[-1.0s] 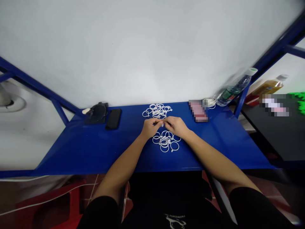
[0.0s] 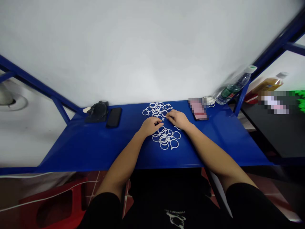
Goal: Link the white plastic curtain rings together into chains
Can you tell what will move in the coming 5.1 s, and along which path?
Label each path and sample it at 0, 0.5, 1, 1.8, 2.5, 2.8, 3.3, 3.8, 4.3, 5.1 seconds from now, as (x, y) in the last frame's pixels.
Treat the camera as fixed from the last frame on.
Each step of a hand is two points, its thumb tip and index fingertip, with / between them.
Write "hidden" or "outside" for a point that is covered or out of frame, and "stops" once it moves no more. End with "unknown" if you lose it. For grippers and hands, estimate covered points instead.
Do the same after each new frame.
white curtain ring: (165, 114) (162, 120) (161, 121) hidden hidden hidden hidden hidden hidden hidden
white curtain ring: hidden hidden hidden hidden (162, 115) (164, 114) (162, 121) (162, 118) hidden hidden
left hand: (162, 124)/(162, 123) (159, 117)/(161, 117) (162, 119)/(162, 119) (160, 121)/(161, 122) (160, 121)/(161, 120) (160, 121)/(160, 117) (161, 119)/(163, 120) (163, 121)/(164, 120) (166, 126)/(165, 126) (164, 122)/(164, 117)
right hand: (167, 117)/(165, 117) (165, 122)/(161, 123) (163, 123)/(160, 123) (167, 118)/(166, 115) (164, 116)/(163, 116) (168, 113)/(167, 113) (164, 119)/(162, 119) (164, 119)/(161, 120) (171, 111)/(170, 106) (171, 111)/(168, 108)

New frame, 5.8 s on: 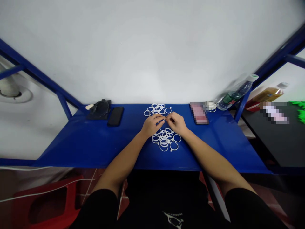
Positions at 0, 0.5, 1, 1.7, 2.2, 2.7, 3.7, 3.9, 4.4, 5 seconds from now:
white curtain ring: (168, 110) (168, 110) (165, 118) (162, 119) (163, 117) (162, 118) hidden hidden hidden hidden
left hand: (163, 121)/(166, 118) (166, 128)/(165, 124) (162, 123)/(163, 119) (160, 119)/(161, 115) (161, 118)/(161, 118) (162, 119)/(162, 120) (160, 121)/(160, 117) (162, 121)/(163, 117) (161, 120)/(162, 120) (151, 115)/(151, 113)
right hand: (167, 118)/(166, 121) (168, 117)/(168, 112) (168, 119)/(168, 118) (164, 123)/(163, 123) (163, 122)/(162, 117) (165, 119)/(161, 118) (168, 117)/(168, 117) (165, 119)/(164, 119) (164, 121)/(162, 121) (169, 115)/(168, 117)

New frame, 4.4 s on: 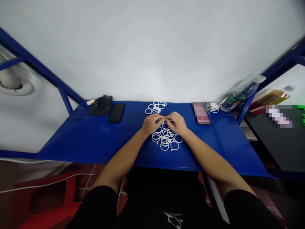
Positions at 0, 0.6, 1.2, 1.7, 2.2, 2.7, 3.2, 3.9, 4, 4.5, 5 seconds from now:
white curtain ring: (148, 111) (149, 113) (151, 114) (164, 119) hidden hidden hidden hidden hidden hidden hidden
white curtain ring: hidden hidden hidden hidden hidden (157, 113) (156, 114) (163, 116) (164, 116) (165, 119) hidden
left hand: (163, 118)/(164, 119) (153, 113)/(153, 111) (153, 114)/(154, 114) (163, 118)/(164, 119) (160, 115)/(162, 112) (155, 115)/(158, 114) (155, 116)/(156, 114) (164, 119)/(164, 119) (165, 119)/(165, 118) (164, 118)/(165, 118) (156, 115)/(157, 111)
right hand: (166, 119)/(163, 119) (170, 114)/(170, 116) (167, 117)/(166, 117) (165, 119)/(163, 119) (169, 116)/(168, 117) (168, 116)/(167, 115) (168, 116)/(167, 115) (166, 119)/(163, 115) (166, 119)/(163, 117) (166, 120)/(163, 119) (177, 113)/(173, 112)

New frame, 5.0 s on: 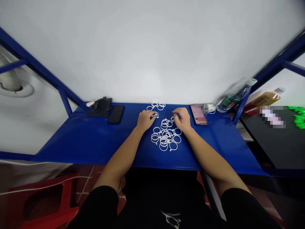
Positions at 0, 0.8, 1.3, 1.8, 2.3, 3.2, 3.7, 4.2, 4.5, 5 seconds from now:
white curtain ring: (155, 114) (157, 115) (163, 119) hidden hidden hidden hidden hidden hidden hidden
white curtain ring: hidden hidden (149, 114) (152, 115) (156, 116) (161, 119) hidden hidden hidden hidden
white curtain ring: hidden hidden hidden hidden hidden (160, 108) (162, 110) (164, 116) (165, 122) (166, 123)
left hand: (155, 116)/(156, 113) (159, 115)/(159, 114) (164, 118)/(163, 119) (153, 116)/(156, 114) (159, 115)/(159, 115) (162, 117)/(162, 118) (163, 122)/(163, 118) (162, 117)/(164, 112) (164, 119)/(165, 119) (166, 121)/(165, 122)
right hand: (175, 114)/(172, 113) (165, 119)/(163, 116) (165, 119)/(163, 120) (171, 114)/(169, 115) (165, 119)/(163, 116) (167, 115)/(165, 114) (164, 112)/(162, 110) (166, 119)/(165, 119) (165, 126)/(165, 121) (168, 123)/(166, 123)

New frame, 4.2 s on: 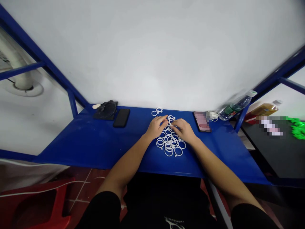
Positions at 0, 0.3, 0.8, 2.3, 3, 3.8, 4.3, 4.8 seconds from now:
white curtain ring: (170, 122) (171, 127) (172, 128) hidden hidden hidden hidden hidden
white curtain ring: (171, 118) (172, 118) (172, 118) (166, 121) (168, 123) hidden hidden hidden
white curtain ring: (154, 113) (154, 113) (154, 113) (154, 113) (154, 113) (156, 122) (171, 124) hidden
left hand: (168, 123)/(169, 118) (170, 125)/(171, 124) (172, 126)/(170, 127) (169, 124)/(170, 124) (169, 125)/(169, 128) (156, 123)/(158, 121) (171, 125)/(172, 125) (163, 123)/(163, 123)
right hand: (172, 125)/(171, 124) (170, 131)/(171, 127) (174, 129)/(171, 128) (170, 122)/(170, 123) (172, 125)/(170, 126) (173, 127)/(172, 127) (173, 125)/(170, 126) (165, 113)/(163, 111)

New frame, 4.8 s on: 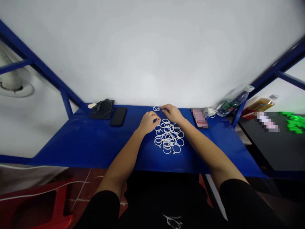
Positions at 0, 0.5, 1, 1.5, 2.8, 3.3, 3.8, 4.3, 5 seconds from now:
pile of white curtain rings: (169, 136) (169, 136) (169, 136) (169, 136) (169, 136) (174, 140) (170, 122) (170, 125) (168, 115)
white curtain ring: (156, 109) (164, 113) (167, 116) (168, 118) hidden hidden hidden hidden hidden
left hand: (161, 121)/(162, 121) (159, 119)/(160, 120) (167, 121)/(167, 121) (166, 120)/(167, 120) (163, 121)/(162, 117) (167, 153)/(165, 127) (169, 134)/(168, 117) (166, 143)/(160, 122) (170, 127)/(164, 113)
right hand: (163, 111)/(160, 109) (165, 117)/(163, 116) (167, 122)/(164, 120) (167, 119)/(166, 122) (178, 116)/(177, 116) (178, 146)/(177, 126) (166, 130)/(166, 114) (171, 145)/(169, 122) (166, 124)/(168, 111)

